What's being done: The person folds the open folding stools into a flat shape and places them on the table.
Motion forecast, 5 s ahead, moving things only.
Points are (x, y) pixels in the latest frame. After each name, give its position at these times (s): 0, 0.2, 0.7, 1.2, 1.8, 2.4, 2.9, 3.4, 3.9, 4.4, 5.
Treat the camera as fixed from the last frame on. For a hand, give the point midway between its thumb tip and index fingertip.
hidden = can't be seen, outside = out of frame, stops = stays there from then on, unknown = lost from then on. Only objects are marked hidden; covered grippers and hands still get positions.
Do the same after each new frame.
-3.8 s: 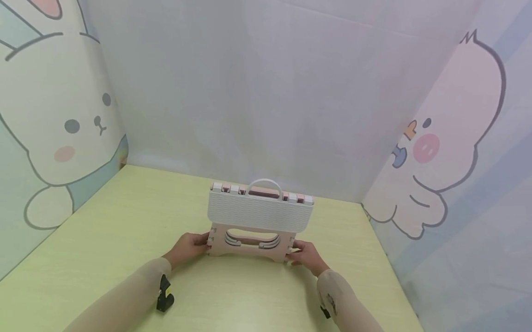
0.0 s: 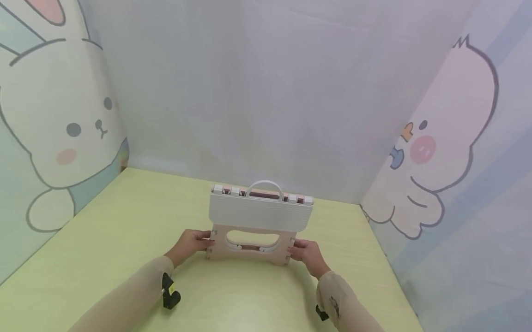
right hand: (288, 247) (288, 248) (287, 248) (285, 249) (284, 249) (285, 249) (285, 251) (285, 251) (284, 252) (283, 253) (279, 256)

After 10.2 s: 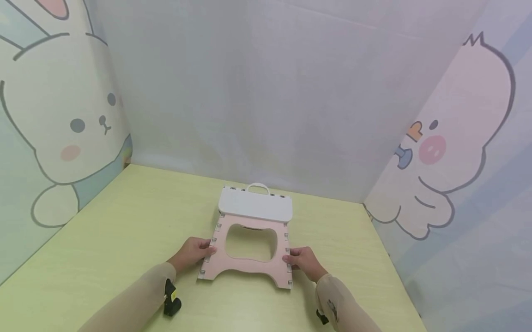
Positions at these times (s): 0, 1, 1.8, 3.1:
pink and white folding stool: (251, 237) (249, 241) (249, 245) (249, 250)
left hand: (214, 251) (213, 257) (211, 262) (208, 268)
right hand: (282, 260) (280, 264) (281, 269) (285, 277)

